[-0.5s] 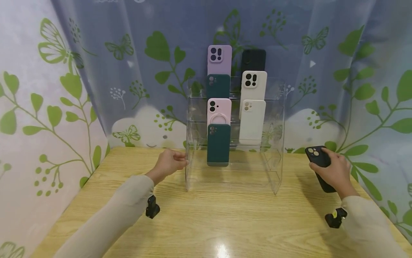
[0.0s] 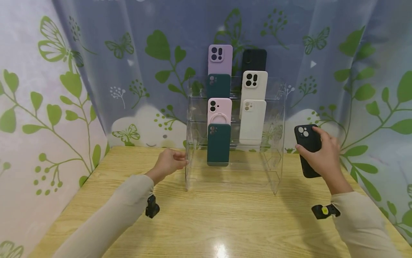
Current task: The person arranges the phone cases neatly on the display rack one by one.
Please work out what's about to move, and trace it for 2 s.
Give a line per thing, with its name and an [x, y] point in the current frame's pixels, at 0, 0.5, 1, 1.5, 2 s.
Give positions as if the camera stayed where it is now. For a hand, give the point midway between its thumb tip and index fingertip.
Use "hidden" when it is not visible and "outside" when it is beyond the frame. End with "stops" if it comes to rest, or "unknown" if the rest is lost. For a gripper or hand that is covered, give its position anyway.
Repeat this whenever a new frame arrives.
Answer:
black phone case: [310, 151] [277, 140] [258, 138] [252, 146] [250, 146]
right hand: [301, 135] [274, 124] [257, 125] [250, 133] [249, 133]

